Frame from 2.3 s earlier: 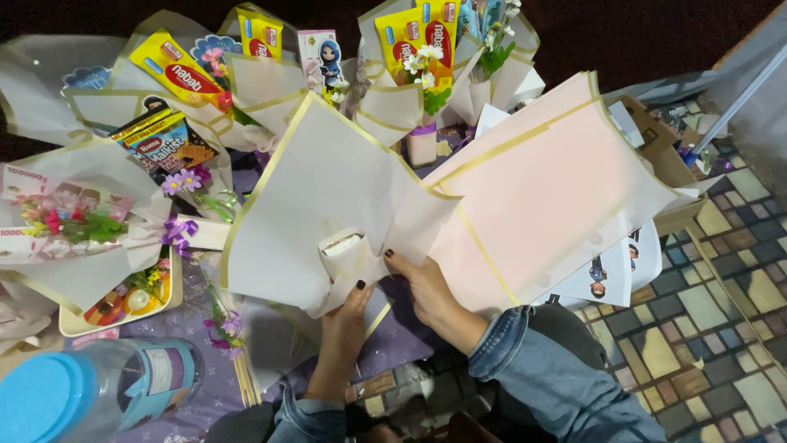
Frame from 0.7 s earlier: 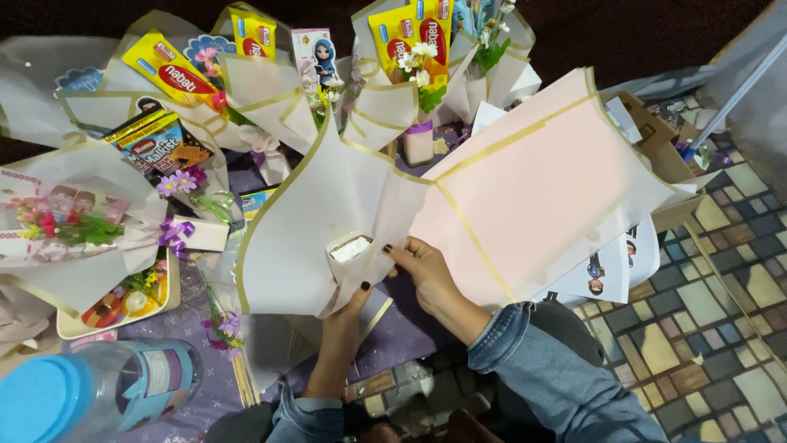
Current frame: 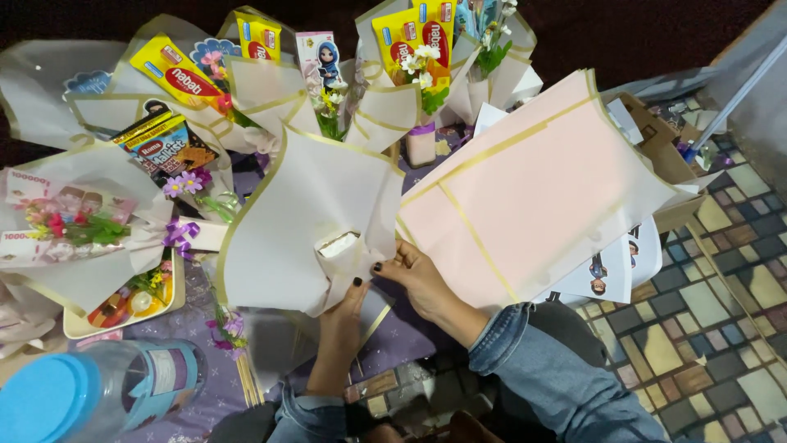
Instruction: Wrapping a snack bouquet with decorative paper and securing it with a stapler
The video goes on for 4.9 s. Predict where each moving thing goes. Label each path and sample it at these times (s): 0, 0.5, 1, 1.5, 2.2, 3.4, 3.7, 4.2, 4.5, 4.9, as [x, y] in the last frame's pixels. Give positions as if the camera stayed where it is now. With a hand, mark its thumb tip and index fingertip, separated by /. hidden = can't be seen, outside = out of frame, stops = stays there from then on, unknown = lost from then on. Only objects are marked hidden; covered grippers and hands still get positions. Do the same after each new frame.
gold-edged translucent bouquet wrap with foam base: [317, 224] [322, 219] [325, 211] [329, 211] [336, 213] [322, 211] [321, 206] [349, 196] [358, 186] [375, 181]
left hand: [365, 275]/[350, 266] [370, 270]/[354, 253] [374, 270]/[352, 254] [371, 277]/[344, 262] [376, 279]/[350, 264] [373, 271]/[347, 258] [373, 267]/[344, 259] [373, 283]/[360, 259] [354, 278]/[330, 254] [341, 273]/[339, 252]
right hand: [374, 267]/[377, 251] [383, 255]/[386, 251] [381, 259]/[384, 252] [383, 258]/[379, 256] [390, 255]/[399, 261] [381, 262]/[389, 261] [381, 263]/[375, 253] [376, 269]/[374, 263] [387, 258]/[384, 254] [390, 256]/[387, 253]

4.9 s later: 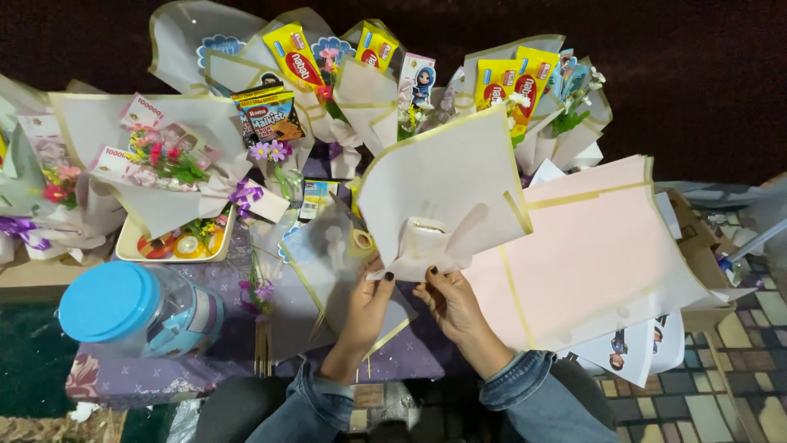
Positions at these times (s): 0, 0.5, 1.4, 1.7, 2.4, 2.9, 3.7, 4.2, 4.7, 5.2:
gold-edged translucent bouquet wrap with foam base: [440, 197] [446, 197] [429, 197] [416, 201] [408, 205] [437, 200] [427, 204] [438, 202] stops
left hand: [390, 270]/[392, 251] [382, 267]/[389, 261] [389, 273]/[380, 272] [368, 266]/[367, 285] [364, 264]/[361, 291] [403, 279]/[393, 266] [387, 274]/[383, 283] [392, 278]/[388, 285] [399, 278]/[397, 279] [398, 280]/[395, 281]
right hand: [430, 270]/[427, 267] [425, 273]/[424, 269] [425, 272]/[426, 267] [418, 276]/[419, 270] [414, 278]/[413, 274] [435, 264]/[430, 267] [419, 272]/[422, 269] stops

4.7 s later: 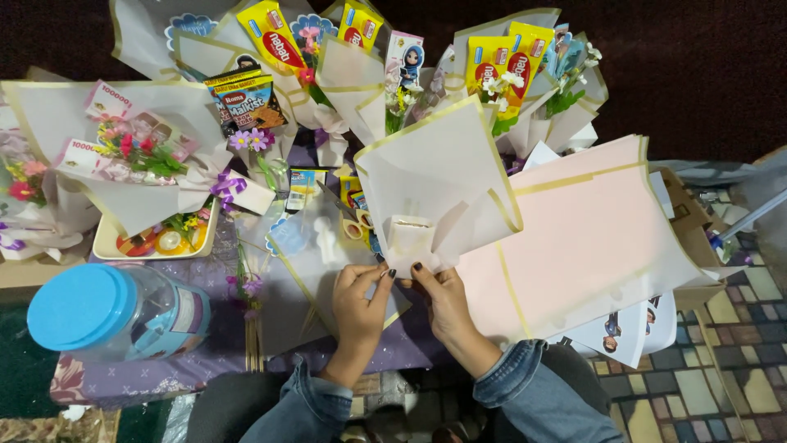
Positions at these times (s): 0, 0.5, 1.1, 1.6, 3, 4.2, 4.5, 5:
gold-edged translucent bouquet wrap with foam base: [433, 191] [428, 190] [395, 193] [397, 190] [405, 195] [403, 204] [403, 207] [413, 200]
left hand: [389, 272]/[387, 272] [387, 273]/[385, 275] [336, 255]/[339, 246] [343, 258]/[348, 254] [373, 268]/[381, 261] [381, 282]/[383, 280] [387, 283]/[352, 250] [382, 279]/[365, 243]
right hand: [415, 261]/[418, 250] [413, 262]/[415, 254] [416, 268]/[415, 261] [417, 266]/[416, 258] [413, 264]/[413, 262] [402, 265]/[404, 264] [398, 265]/[401, 260] [407, 267]/[407, 266]

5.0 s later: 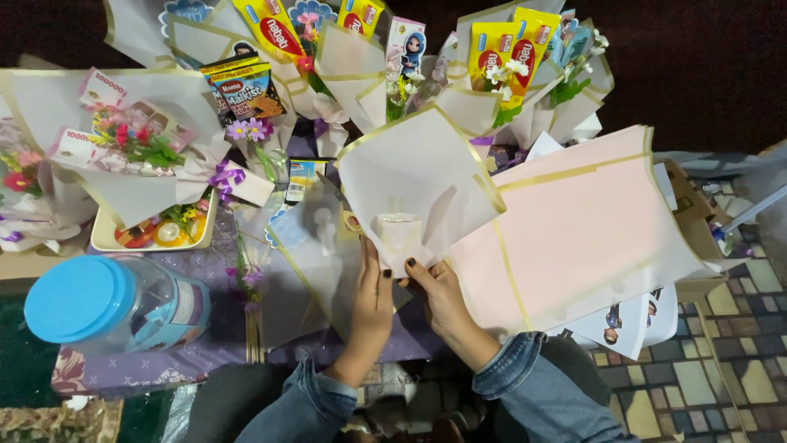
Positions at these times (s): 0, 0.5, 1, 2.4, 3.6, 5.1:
gold-edged translucent bouquet wrap with foam base: [416, 191] [408, 184] [405, 185] [395, 188] [388, 183] [404, 174]
left hand: [384, 271]/[367, 235] [397, 265]/[392, 277] [408, 264]/[409, 257] [401, 262]/[400, 252] [403, 264]/[399, 260] [341, 243]/[310, 219]
right hand: [409, 259]/[410, 258] [408, 259]/[409, 254] [408, 258]/[409, 255] [403, 255]/[408, 246] [400, 272]/[408, 252] [422, 262]/[423, 237]

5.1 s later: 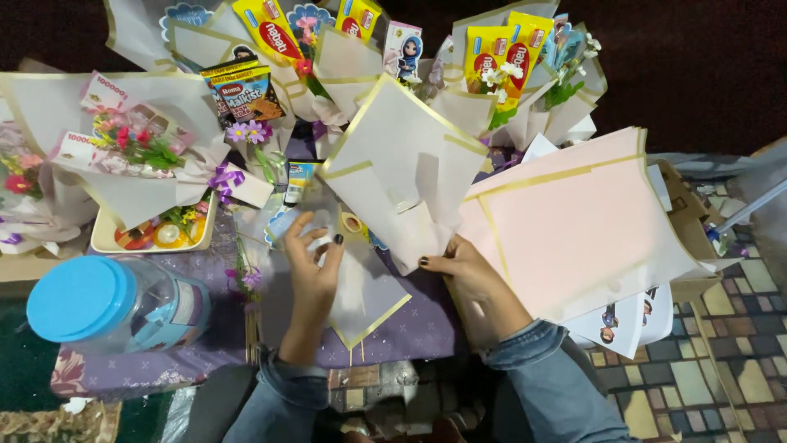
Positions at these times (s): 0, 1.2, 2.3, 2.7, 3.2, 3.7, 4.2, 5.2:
gold-edged translucent bouquet wrap with foam base: [403, 175] [395, 184] [393, 181] [394, 179] [377, 183] [380, 185] [372, 189] [346, 191]
left hand: [341, 242]/[311, 218] [371, 258]/[369, 257] [377, 264]/[372, 243] [374, 263]/[368, 240] [364, 238]/[350, 222] [334, 242]/[337, 228] [395, 262]/[385, 245] [383, 253]/[378, 234]
right hand: [421, 261]/[422, 236] [389, 274]/[398, 253] [399, 263]/[398, 248] [398, 261]/[396, 248] [391, 262]/[389, 255] [394, 258]/[394, 252] [396, 266]/[395, 262] [409, 257]/[412, 244]

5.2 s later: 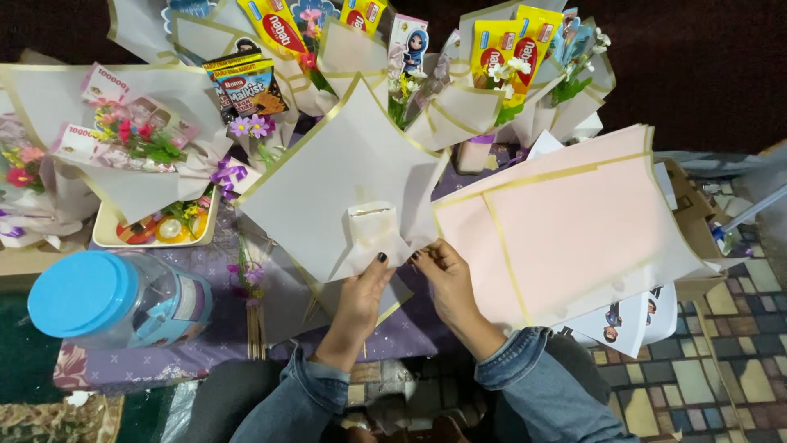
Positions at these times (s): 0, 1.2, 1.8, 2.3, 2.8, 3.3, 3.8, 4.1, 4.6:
gold-edged translucent bouquet wrap with foam base: [350, 187] [352, 192] [363, 195] [366, 195] [373, 193] [392, 187] [391, 191] [399, 196] [407, 198]
left hand: [388, 250]/[383, 230] [398, 264]/[390, 246] [403, 269]/[396, 249] [405, 271]/[398, 250] [407, 269]/[399, 243] [407, 263]/[399, 241] [410, 265]/[396, 242] [408, 269]/[379, 251] [403, 255]/[383, 243]
right hand: [414, 254]/[417, 241] [411, 253]/[413, 249] [416, 251]/[419, 256] [418, 249]/[422, 253] [406, 246]/[405, 238] [410, 251]/[413, 243] [409, 254]/[413, 253] [406, 261]/[410, 261] [402, 255]/[405, 253]

